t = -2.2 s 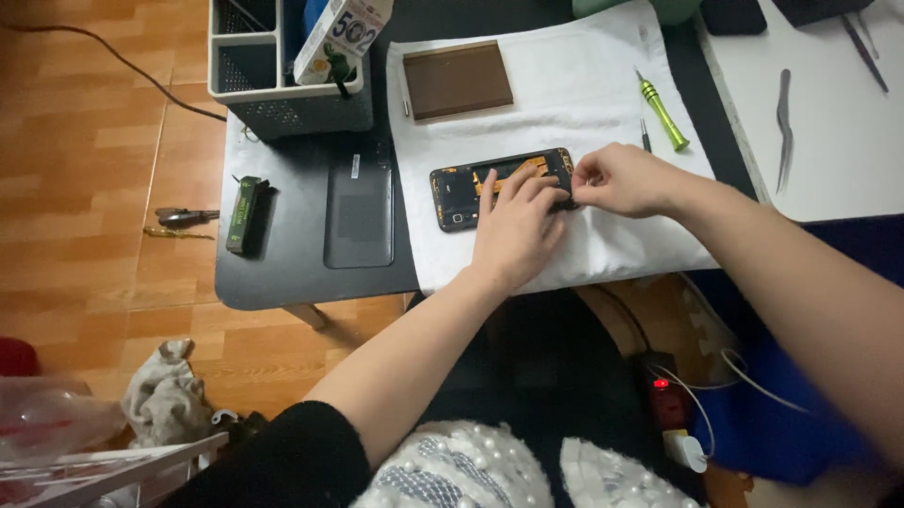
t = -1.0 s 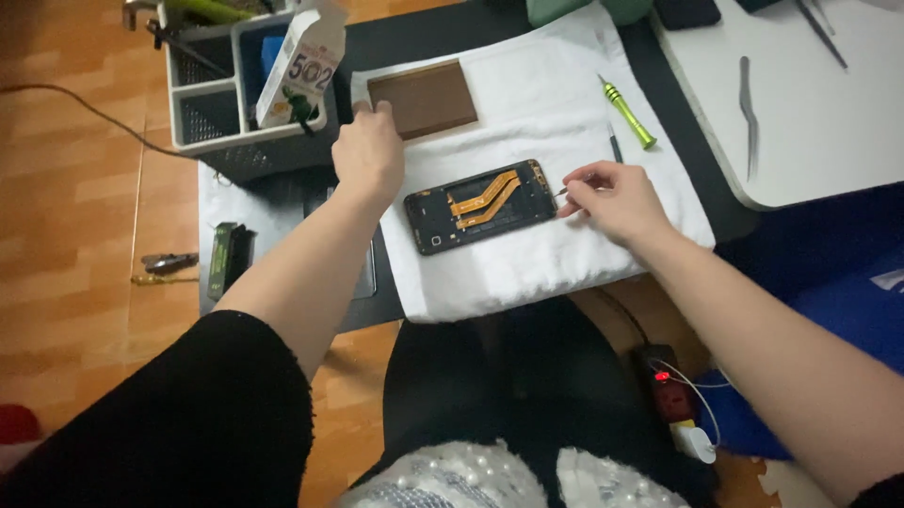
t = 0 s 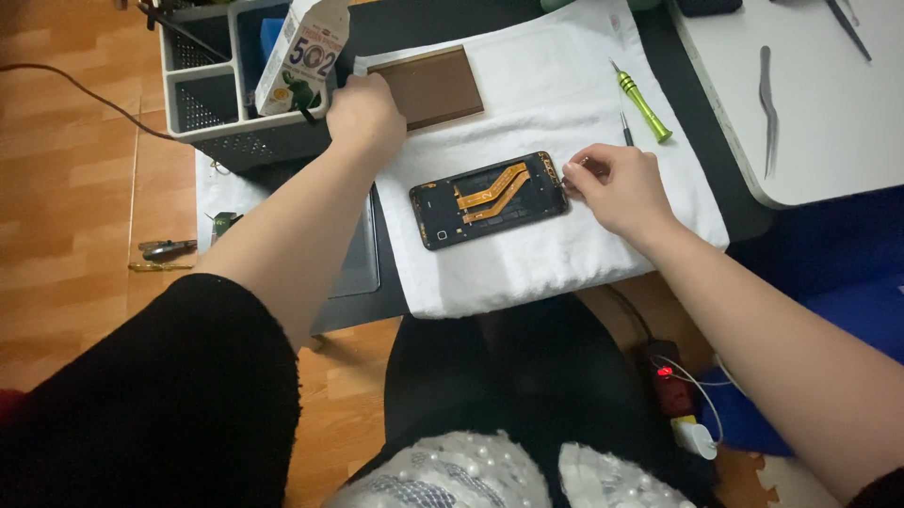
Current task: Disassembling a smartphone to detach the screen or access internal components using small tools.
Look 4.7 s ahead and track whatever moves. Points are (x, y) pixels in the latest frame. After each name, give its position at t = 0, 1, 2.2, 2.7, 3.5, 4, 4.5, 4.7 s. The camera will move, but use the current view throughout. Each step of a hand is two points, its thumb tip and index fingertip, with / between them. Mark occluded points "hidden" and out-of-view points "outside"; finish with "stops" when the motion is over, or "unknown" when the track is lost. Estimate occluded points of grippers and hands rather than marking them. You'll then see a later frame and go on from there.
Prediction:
thin silver pry tool: (579, 168) (552, 166) (555, 172) hidden hidden hidden hidden hidden
left hand: (389, 124)/(378, 106) (482, 202)/(466, 171) (499, 215)/(467, 175) (497, 215)/(466, 176) (495, 216)/(466, 175) stops
right hand: (567, 167)/(563, 177) (559, 160)/(580, 183) (555, 168)/(584, 184) (554, 171)/(570, 183) (567, 177)/(565, 188) (566, 182)/(559, 173) (558, 176)/(552, 175) (562, 177)/(553, 167)

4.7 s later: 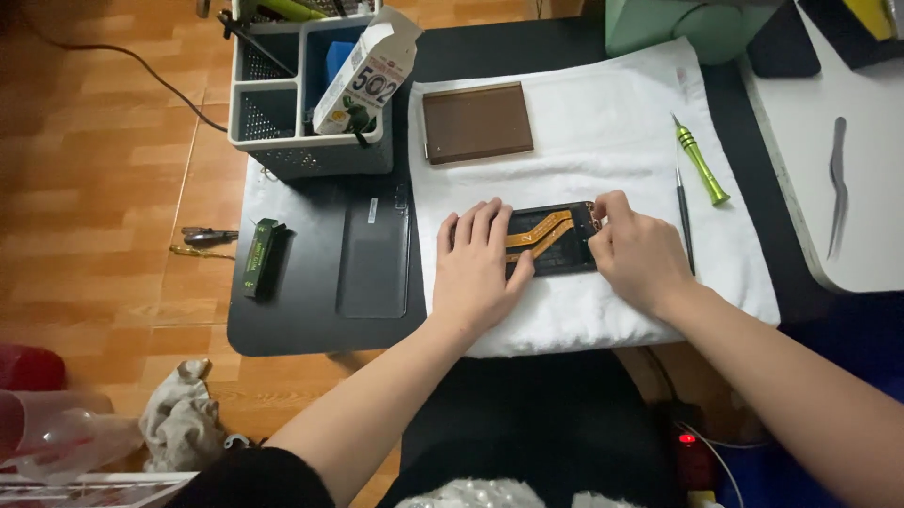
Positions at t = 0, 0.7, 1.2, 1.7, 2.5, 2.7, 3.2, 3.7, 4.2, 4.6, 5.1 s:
thin silver pry tool: hidden hidden hidden (617, 219) (615, 226) (622, 230) (634, 232) (639, 233) (636, 237) (624, 231) (609, 222)
left hand: (528, 255)/(509, 210) (526, 251)/(511, 210) (526, 251)/(512, 211) (524, 250)/(511, 211) (519, 251)/(510, 213) (520, 251)/(510, 212) (510, 249)/(502, 211) (511, 248)/(500, 211) (508, 250)/(498, 208) (517, 259)/(494, 217) (541, 259)/(538, 213)
right hand: (607, 229)/(599, 218) (615, 234)/(609, 220) (608, 233)/(598, 224) (608, 236)/(589, 223) (599, 239)/(576, 213) (596, 235)/(580, 212) (606, 238)/(585, 219) (609, 239)/(585, 218) (608, 242)/(584, 211) (582, 232)/(554, 201) (584, 241)/(577, 199)

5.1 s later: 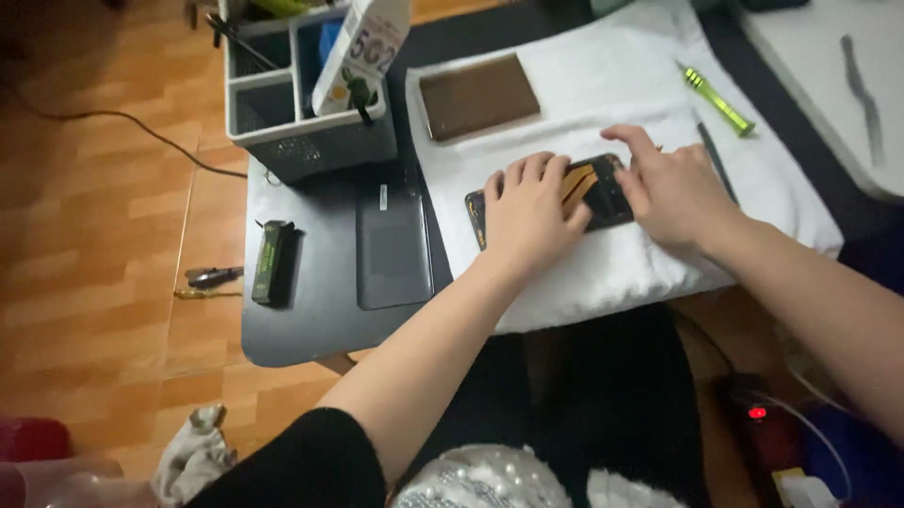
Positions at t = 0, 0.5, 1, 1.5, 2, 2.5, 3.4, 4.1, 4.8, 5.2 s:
thin silver pry tool: (647, 155) (647, 156) (684, 153) (657, 161) (652, 163) (654, 162) (646, 169) (654, 166) (650, 160) (664, 165)
right hand: (623, 182)/(608, 138) (654, 156)/(632, 152) (640, 164)/(665, 167) (640, 168)/(644, 179) (629, 159)/(655, 181) (638, 157)/(651, 179) (636, 158)/(647, 178) (646, 178)/(645, 162) (644, 166)/(646, 154) (648, 147)/(663, 157)

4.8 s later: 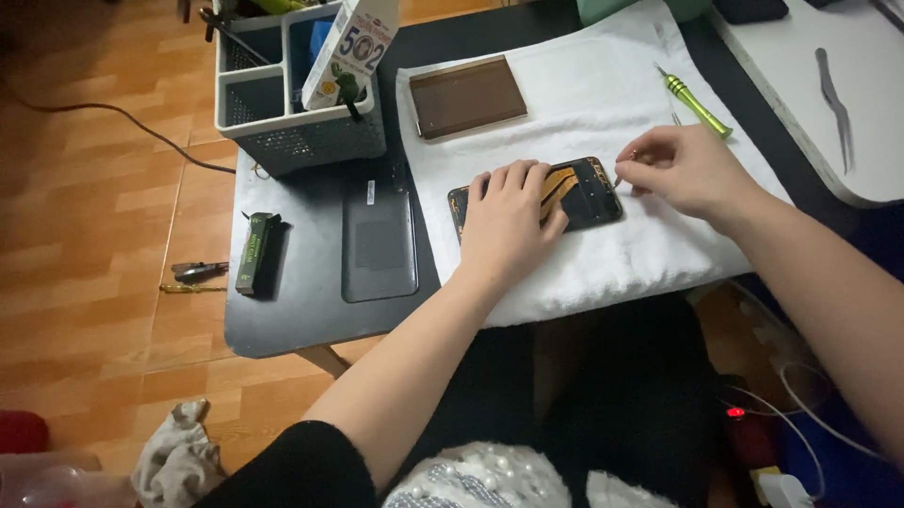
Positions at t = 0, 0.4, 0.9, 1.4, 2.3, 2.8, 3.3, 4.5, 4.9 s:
right hand: (619, 173)/(622, 162) (623, 155)/(637, 165) (613, 158)/(627, 166) (608, 162)/(638, 176) (624, 180)/(610, 170) (622, 173)/(600, 156) (619, 169)/(590, 139) (616, 199)/(615, 195) (608, 199)/(625, 197)

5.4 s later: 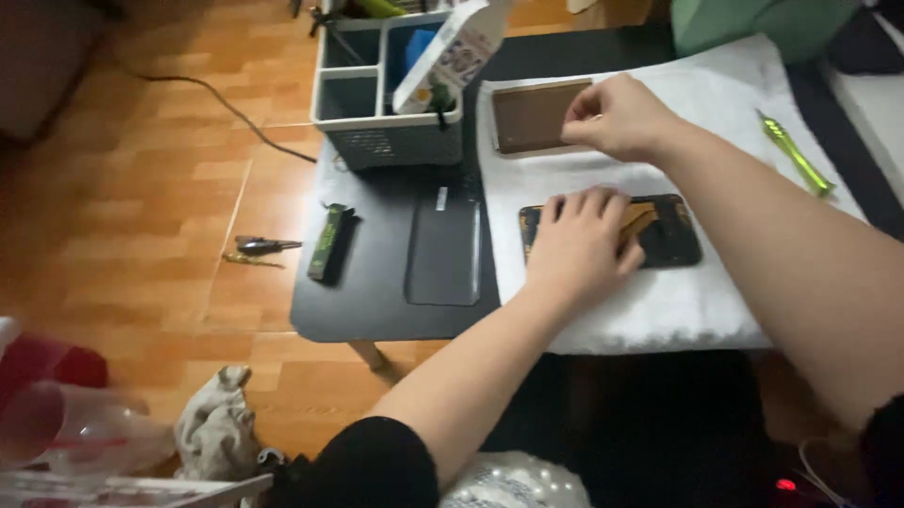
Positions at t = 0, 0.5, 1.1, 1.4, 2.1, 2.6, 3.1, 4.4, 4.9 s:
thin silver pry tool: hidden hidden (750, 148) (715, 199) (709, 191) (709, 197) (708, 194) hidden hidden
left hand: (633, 242)/(621, 202) (627, 239)/(618, 206) (629, 240)/(621, 206) (625, 242)/(620, 205) (626, 242)/(622, 204) (626, 242)/(621, 205) (625, 243)/(622, 204) (601, 189)/(605, 196) (604, 191)/(606, 199)
right hand: (569, 133)/(570, 142) (522, 127)/(519, 131) (711, 159)/(711, 160) (701, 186)/(708, 204) (679, 191)/(698, 216) (686, 187)/(697, 217) (682, 190)/(707, 228) (670, 186)/(707, 223) (691, 201)/(704, 222)

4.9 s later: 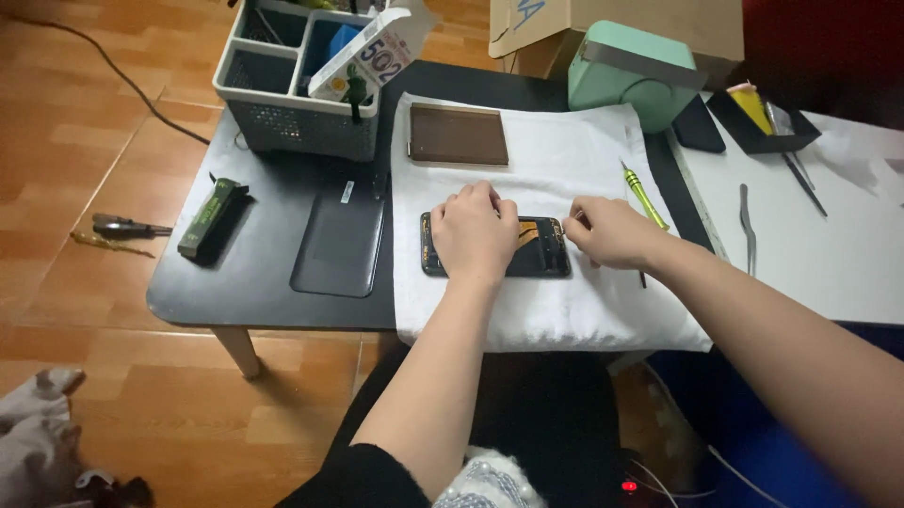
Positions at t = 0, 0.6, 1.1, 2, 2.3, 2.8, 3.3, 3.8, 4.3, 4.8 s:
thin silver pry tool: hidden hidden hidden (580, 220) (577, 220) (566, 230) stops
left hand: (496, 205)/(498, 213) (500, 202)/(496, 207) (480, 226)/(493, 216) (473, 220)/(485, 217) stops
right hand: (565, 223)/(575, 243) (553, 219)/(570, 233) (562, 237)/(567, 242) (565, 214)/(572, 233) (563, 213)/(571, 236) (557, 216)/(581, 242) (567, 224)/(573, 233) (564, 230)/(566, 231) (574, 225)/(560, 217) (558, 222)/(553, 222)

